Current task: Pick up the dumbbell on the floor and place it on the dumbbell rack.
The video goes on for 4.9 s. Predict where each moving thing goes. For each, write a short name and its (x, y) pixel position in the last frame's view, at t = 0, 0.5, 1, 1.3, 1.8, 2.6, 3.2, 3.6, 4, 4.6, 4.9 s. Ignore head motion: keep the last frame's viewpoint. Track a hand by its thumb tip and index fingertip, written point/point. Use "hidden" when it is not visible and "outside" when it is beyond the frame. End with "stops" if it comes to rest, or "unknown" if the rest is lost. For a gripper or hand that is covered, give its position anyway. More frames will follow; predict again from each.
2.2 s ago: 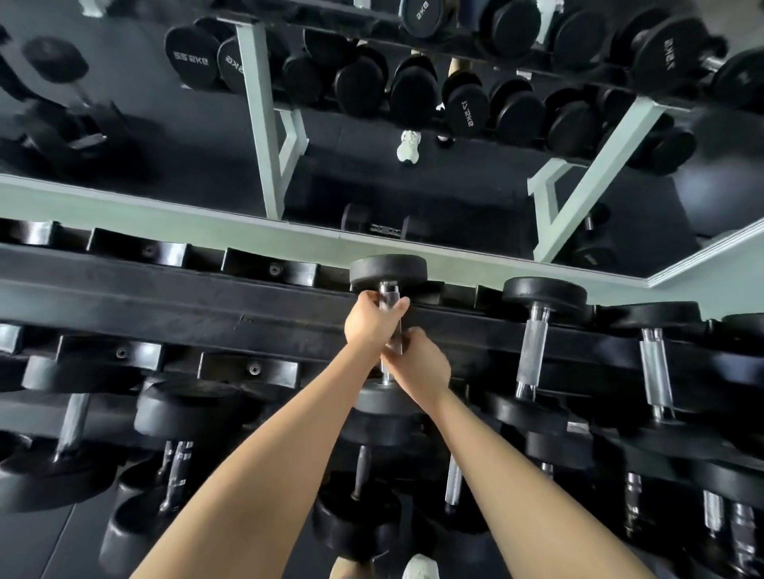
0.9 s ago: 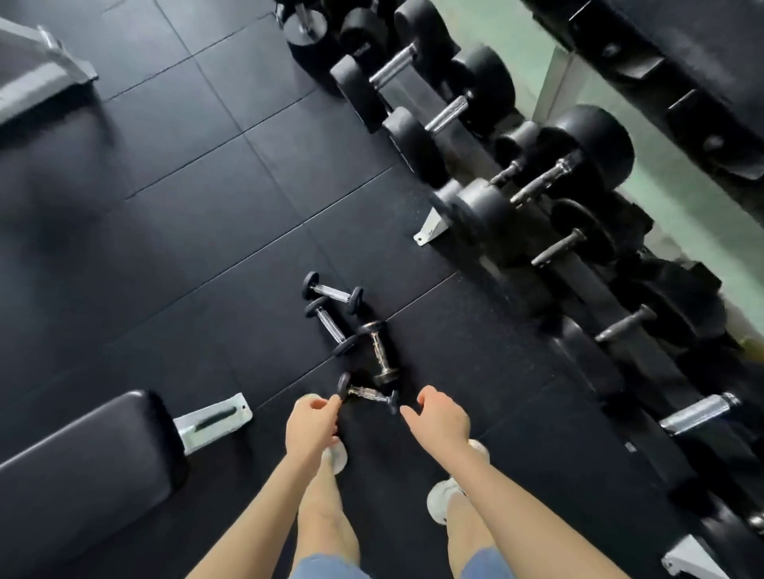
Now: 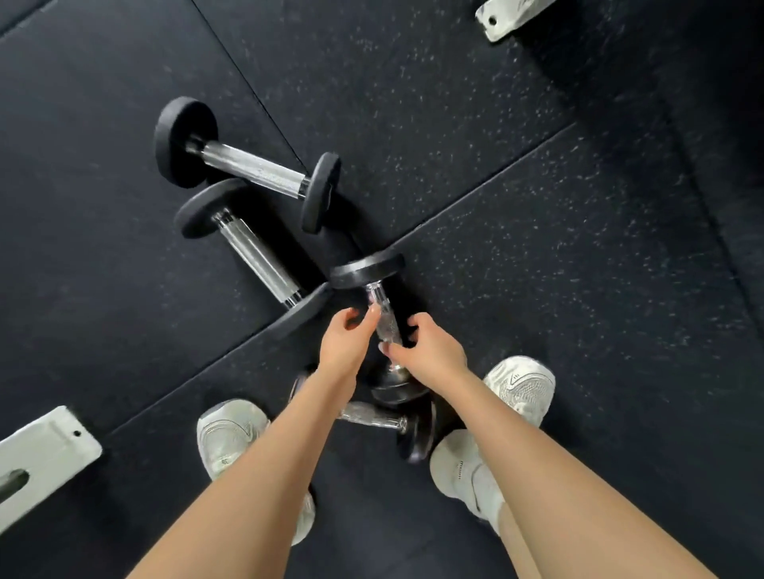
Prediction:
small black dumbbell with contoured chrome handle: (384, 325) (398, 338) hidden hidden hidden hidden hidden hidden hidden hidden hidden
left hand: (378, 304)/(363, 309) (402, 296)/(395, 293) unknown
right hand: (379, 342)/(409, 319) (383, 346)/(400, 352) unknown

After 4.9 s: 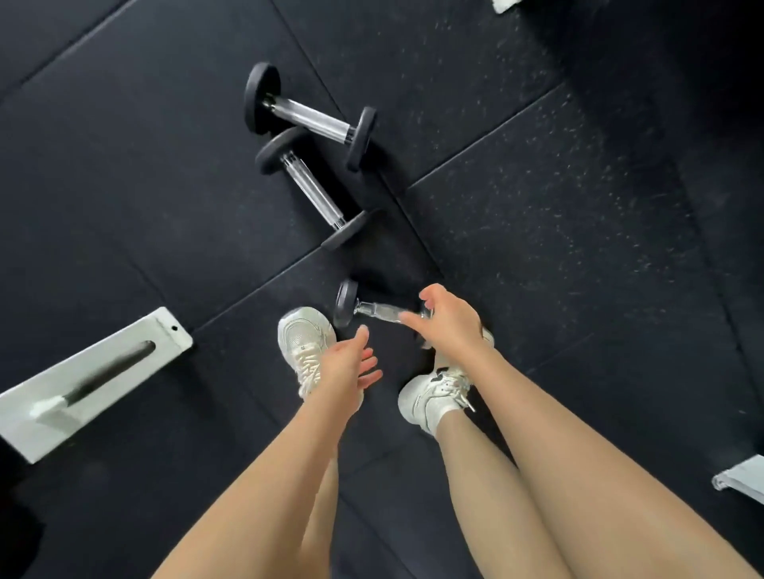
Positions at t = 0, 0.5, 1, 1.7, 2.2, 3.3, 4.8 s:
small black dumbbell with contoured chrome handle: (384, 312) (388, 312) (419, 302) hidden hidden hidden hidden
left hand: (369, 328)/(367, 344) (375, 300)/(384, 309) (411, 273)/(410, 290) unknown
right hand: (399, 312)/(420, 295) (390, 318)/(395, 302) (422, 316)/(429, 312) unknown

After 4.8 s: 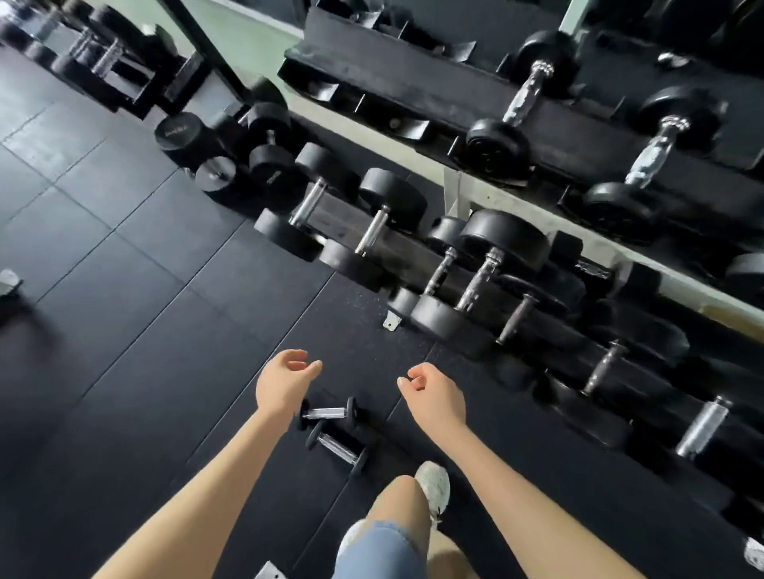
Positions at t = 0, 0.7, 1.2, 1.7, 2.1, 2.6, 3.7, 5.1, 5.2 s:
thin-plate black dumbbell with straight chrome handle: (338, 449) (338, 449) (336, 449) (318, 450) (242, 407) (205, 256) (410, 62) stops
left hand: (321, 361)/(311, 355) (309, 455)/(308, 462) (331, 441)/(332, 444) (310, 441)/(317, 444) (230, 392)/(240, 395) (204, 226)/(199, 235) (424, 34)/(419, 49) (197, 282)/(202, 295) (193, 330)/(209, 344)
right hand: (401, 376)/(408, 375) (334, 453)/(343, 448) (338, 460)/(346, 450) (325, 461)/(329, 457) (246, 428)/(256, 420) (197, 291)/(220, 278) (398, 75)/(401, 84) (249, 314)/(273, 302) (247, 362)/(267, 349)

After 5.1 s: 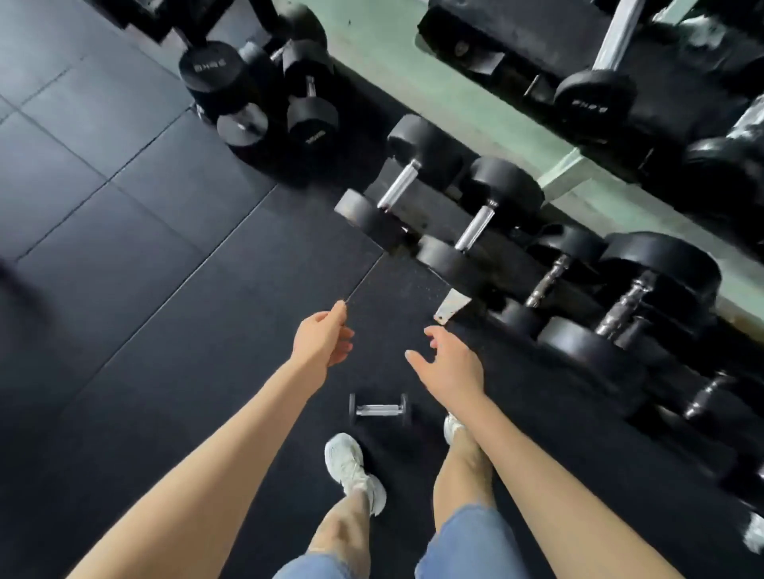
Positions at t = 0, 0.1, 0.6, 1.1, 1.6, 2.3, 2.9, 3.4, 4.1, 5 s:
thin-plate black dumbbell with straight chrome handle: (380, 409) (380, 409) (380, 409) (376, 411) (377, 405) (453, 275) (459, 9) outside outside outside
left hand: (344, 305)/(351, 322) (321, 357)/(335, 372) (346, 432)/(358, 440) (366, 398)/(377, 405) (370, 392)/(375, 401) (468, 237)/(448, 261) outside/(469, 10) outside outside outside
right hand: (408, 348)/(424, 329) (389, 398)/(399, 377) (382, 421)/(388, 408) (384, 420)/(384, 404) (386, 411)/(391, 403) (455, 306)/(463, 300) (441, 35)/(453, 67) outside/(487, 7) outside/(486, 10) outside/(517, 3)

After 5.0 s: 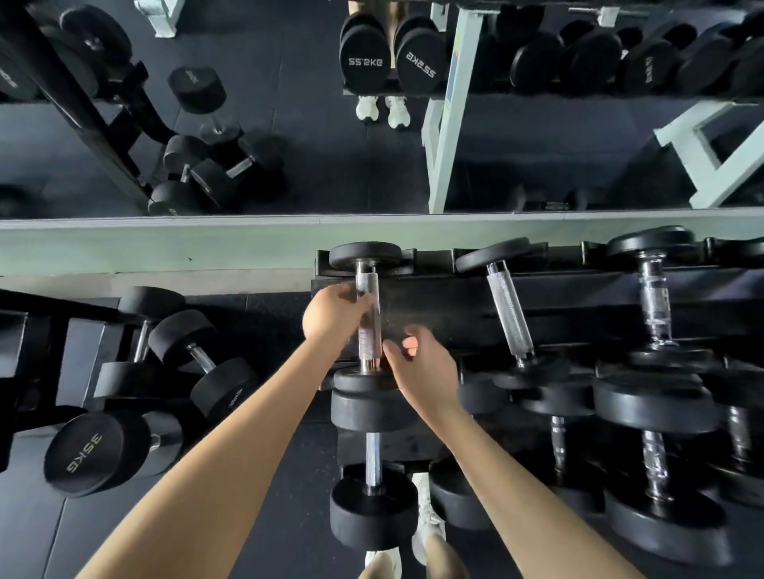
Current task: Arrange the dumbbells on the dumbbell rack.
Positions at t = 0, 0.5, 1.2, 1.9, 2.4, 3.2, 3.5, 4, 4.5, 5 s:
left hand: (370, 293)/(359, 289) (525, 302)/(497, 291) (525, 303)/(513, 295) (525, 303)/(508, 305) (674, 285)/(640, 287) (662, 282)/(633, 281) outside outside outside outside
right hand: (388, 339)/(403, 332) (510, 328)/(520, 337) (522, 327)/(516, 340) (570, 327)/(576, 324) (680, 321)/(672, 321) outside outside outside outside outside

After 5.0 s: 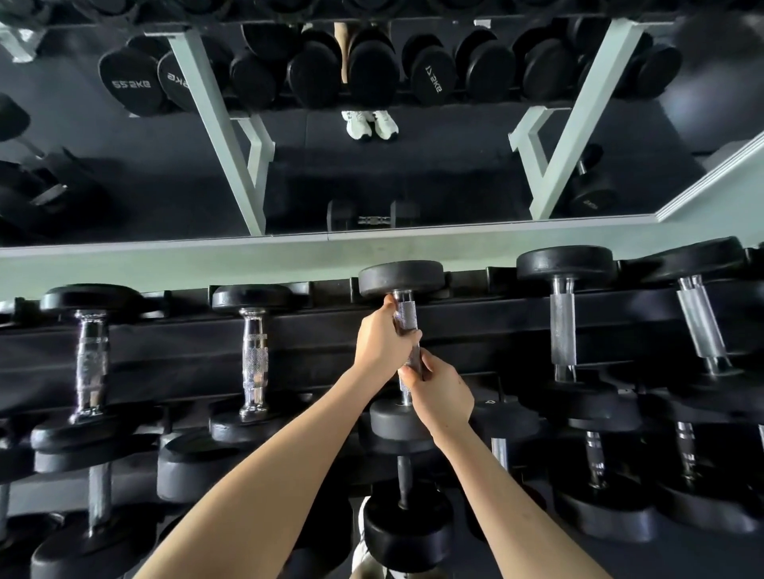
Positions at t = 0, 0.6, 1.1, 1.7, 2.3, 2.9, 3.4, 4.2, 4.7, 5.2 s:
left hand: (415, 329)/(398, 307) (418, 331)/(402, 306) (472, 318)/(455, 311) (568, 340)/(579, 356) (565, 341)/(569, 346) (573, 343)/(543, 345) (693, 303)/(668, 303) (713, 290)/(696, 287) (704, 293)/(677, 289) (714, 308)/(665, 295)
right hand: (406, 362)/(403, 374) (408, 362)/(402, 365) (615, 336)/(610, 327) (547, 301)/(540, 310) (543, 302)/(544, 314) (659, 317)/(652, 306) (710, 327)/(698, 331) (697, 332)/(675, 348) (698, 331)/(691, 349) (727, 353)/(701, 349)

